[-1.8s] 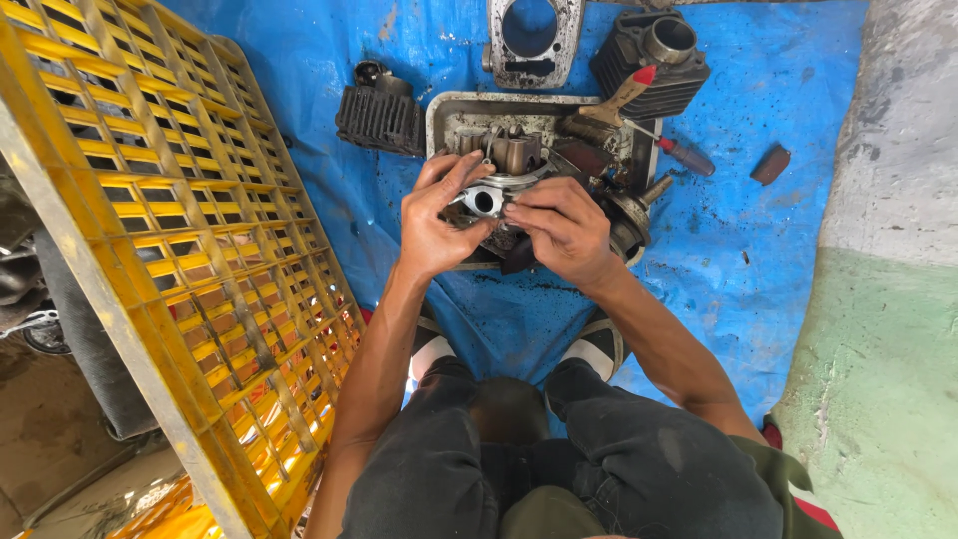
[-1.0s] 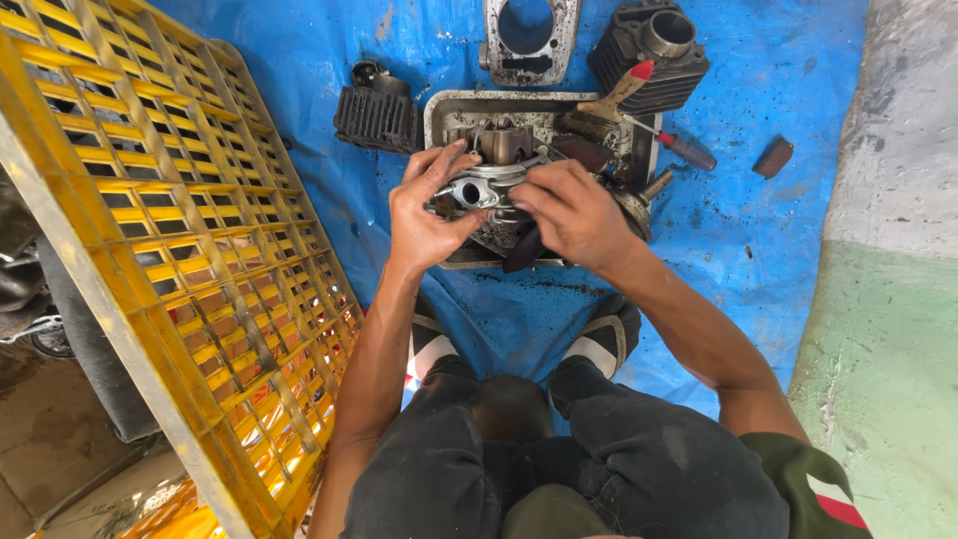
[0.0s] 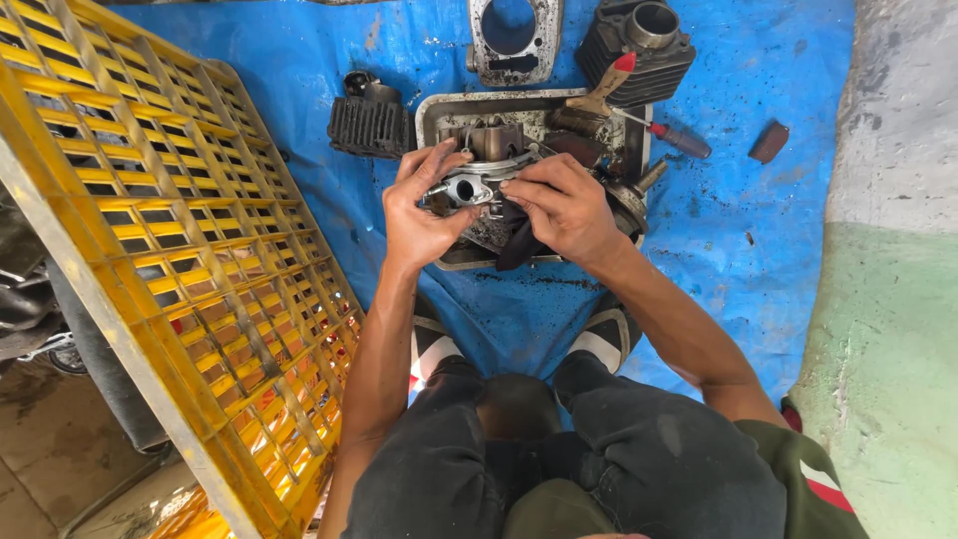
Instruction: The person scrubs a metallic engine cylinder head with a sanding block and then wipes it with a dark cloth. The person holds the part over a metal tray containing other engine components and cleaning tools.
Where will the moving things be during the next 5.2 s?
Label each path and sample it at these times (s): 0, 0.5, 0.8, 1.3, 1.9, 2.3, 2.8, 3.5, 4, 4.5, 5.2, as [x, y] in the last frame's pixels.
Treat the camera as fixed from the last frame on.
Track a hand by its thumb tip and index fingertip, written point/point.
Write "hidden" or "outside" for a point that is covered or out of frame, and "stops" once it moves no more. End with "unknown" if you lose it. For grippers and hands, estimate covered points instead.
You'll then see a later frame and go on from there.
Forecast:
dark cloth: [518, 243] [523, 236] [543, 227] [527, 241] [524, 243] [524, 239] [524, 216] [518, 239] [523, 240] [527, 239] [569, 177]
right hand: [529, 203]/[508, 188] [536, 200]/[533, 186] [562, 196]/[565, 182] [522, 213]/[514, 194] [516, 207]/[503, 191] [514, 207]/[519, 194] [505, 218]/[508, 190] [513, 213]/[496, 202] [534, 203]/[510, 192] [527, 188]/[522, 178] [504, 216]/[483, 203]

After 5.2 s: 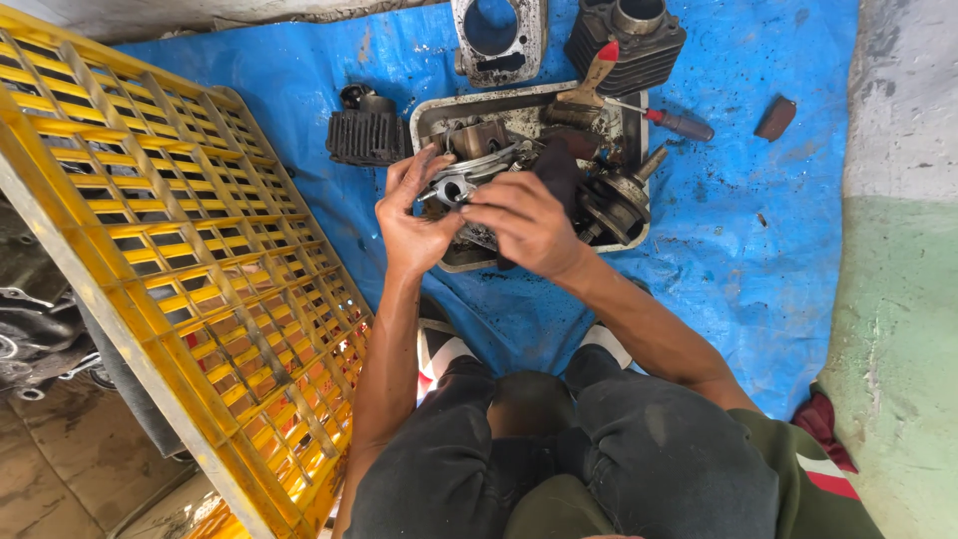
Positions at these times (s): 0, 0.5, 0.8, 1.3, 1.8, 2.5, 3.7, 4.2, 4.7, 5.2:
finned metal cylinder head: [473, 169] [470, 168] [470, 170] [469, 171] [471, 168] [462, 162] [456, 163] [452, 162] [455, 167] [458, 175]
dark cloth: [554, 177] [516, 237] [513, 237] [514, 240] [522, 236] [522, 228] [552, 168] [514, 238] [520, 233] [522, 227]
left hand: [463, 206]/[434, 146] [464, 208]/[426, 149] [465, 211]/[432, 148] [465, 210]/[431, 151] [470, 208]/[430, 148] [457, 199]/[408, 140] [453, 197]/[416, 139] [460, 188]/[420, 138] [469, 187]/[428, 135] [467, 206]/[423, 153]
right hand: [493, 220]/[469, 209] [507, 200]/[494, 189] [499, 209]/[488, 199] [502, 202]/[493, 192] [515, 196]/[504, 186] [517, 173]/[512, 158] [479, 210]/[477, 193] [494, 199]/[480, 169] [503, 196]/[485, 174] [532, 186]/[518, 169]

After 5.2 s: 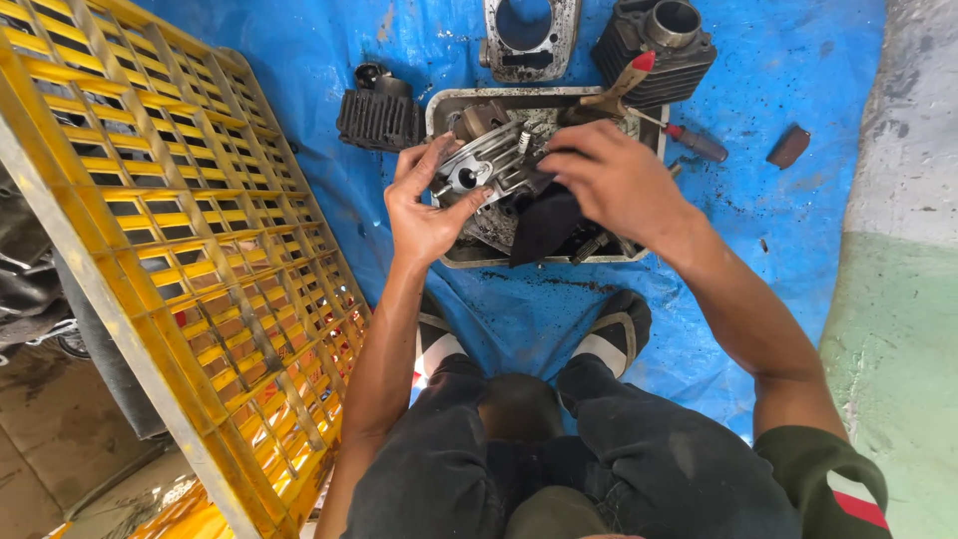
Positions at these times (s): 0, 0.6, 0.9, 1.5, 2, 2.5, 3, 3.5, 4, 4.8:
finned metal cylinder head: [484, 160] [481, 163] [484, 161] [486, 160] [490, 159] [491, 154] [487, 147] [499, 148] [507, 151] [496, 153]
dark cloth: [546, 220] [539, 226] [538, 225] [543, 225] [544, 222] [543, 222] [541, 222] [548, 225] [546, 223] [580, 151]
left hand: [488, 193]/[451, 134] [491, 197]/[457, 138] [492, 195]/[456, 134] [494, 194]/[459, 131] [498, 192]/[465, 125] [496, 188]/[466, 119] [500, 173]/[461, 108] [498, 180]/[483, 117] [505, 186]/[490, 124] [495, 188]/[471, 130]
right hand: [561, 179]/[549, 159] [536, 188]/[530, 169] [546, 201]/[527, 184] [552, 201]/[529, 184] [559, 196]/[533, 178] [553, 201]/[521, 184] [528, 184]/[520, 173] [534, 186]/[524, 175] [542, 195]/[535, 183] [538, 199]/[519, 172]

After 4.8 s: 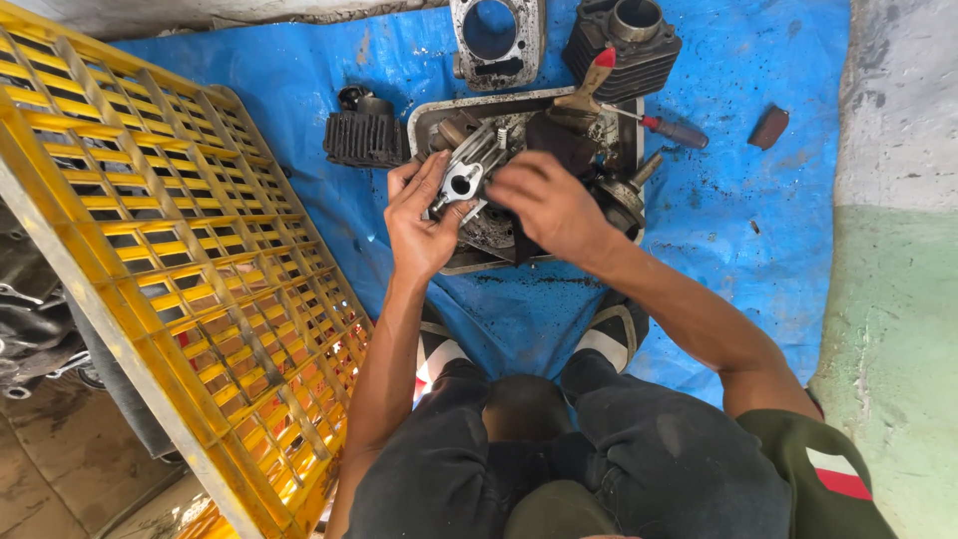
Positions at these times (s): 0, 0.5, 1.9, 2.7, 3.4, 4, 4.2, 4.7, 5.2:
finned metal cylinder head: [472, 171] [465, 169] [454, 170] [462, 188] [463, 184] [466, 183] [465, 182] [460, 180] [454, 178]
dark cloth: [551, 162] [542, 201] [530, 173] [534, 203] [545, 176] [547, 176] [549, 171] [525, 211] [497, 207]
left hand: [474, 203]/[445, 151] [470, 203]/[434, 153] [442, 212]/[415, 166] [448, 234]/[430, 187] [456, 227]/[436, 162] [463, 211]/[439, 177] [462, 210]/[436, 175] [450, 200]/[427, 170] [446, 196]/[424, 165]
right hand: [516, 211]/[494, 187] [491, 194]/[490, 172] [489, 219]/[486, 188] [527, 214]/[527, 197] [493, 237]/[500, 216] [502, 251]/[493, 222] [492, 240]/[487, 217] [521, 213]/[523, 191] [490, 179]/[491, 163]

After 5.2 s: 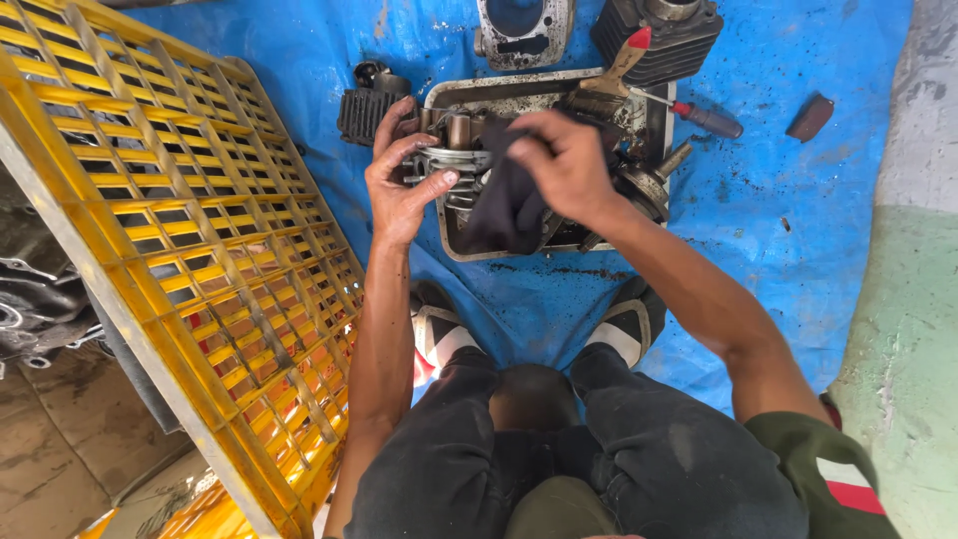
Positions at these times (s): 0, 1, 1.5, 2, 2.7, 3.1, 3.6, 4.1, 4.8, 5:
finned metal cylinder head: [467, 159] [454, 154] [445, 153] [441, 153] [445, 149] [446, 151] [449, 153] stops
left hand: [458, 177]/[437, 144] [438, 145]/[431, 116] [441, 143]/[417, 99] [442, 145]/[420, 92] [440, 143]/[417, 77] [426, 102]/[422, 72] [429, 104]/[419, 70] [428, 104]/[424, 71] [430, 104]/[428, 74] [430, 102]/[433, 75]
right hand: [505, 162]/[507, 145] [495, 154]/[467, 144] [456, 147]/[459, 119] [461, 153]/[463, 121] [469, 147]/[473, 124] [463, 156]/[469, 132] [460, 157]/[467, 135] [457, 159]/[463, 132] [498, 167]/[463, 145] [498, 169]/[471, 154]

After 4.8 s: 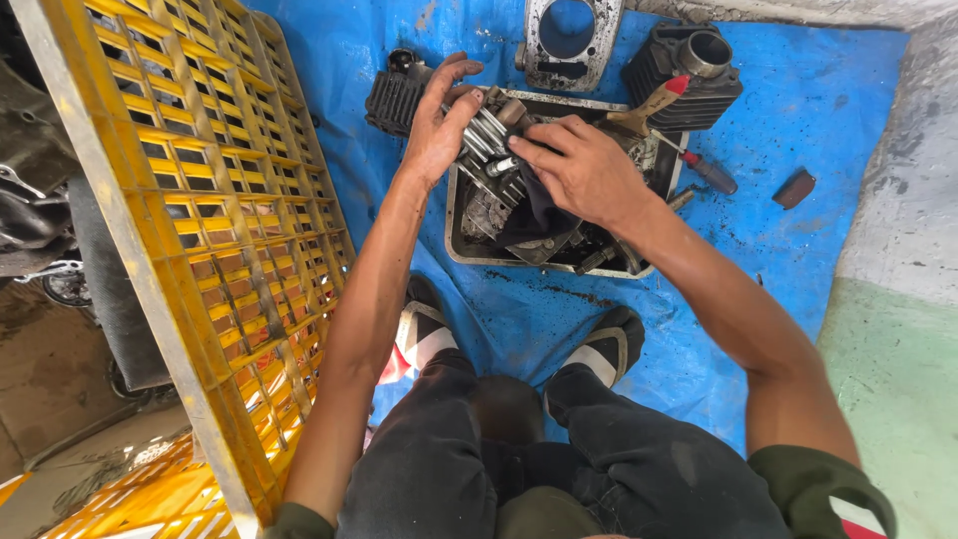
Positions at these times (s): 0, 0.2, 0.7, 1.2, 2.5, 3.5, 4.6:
finned metal cylinder head: [489, 148] [489, 147] [488, 146] [486, 145] [501, 150] [504, 154] [513, 153]
left hand: [475, 97]/[478, 69] [476, 95]/[483, 70] [474, 97]/[474, 64] [472, 98]/[474, 65] [498, 101]/[483, 46] [517, 127]/[467, 44] [528, 125]/[498, 29]
right hand: [538, 169]/[512, 140] [535, 171]/[514, 152] [520, 146]/[528, 133] [513, 145]/[519, 130] [527, 153]/[539, 142] [539, 169]/[542, 151] [539, 166]/[548, 137]

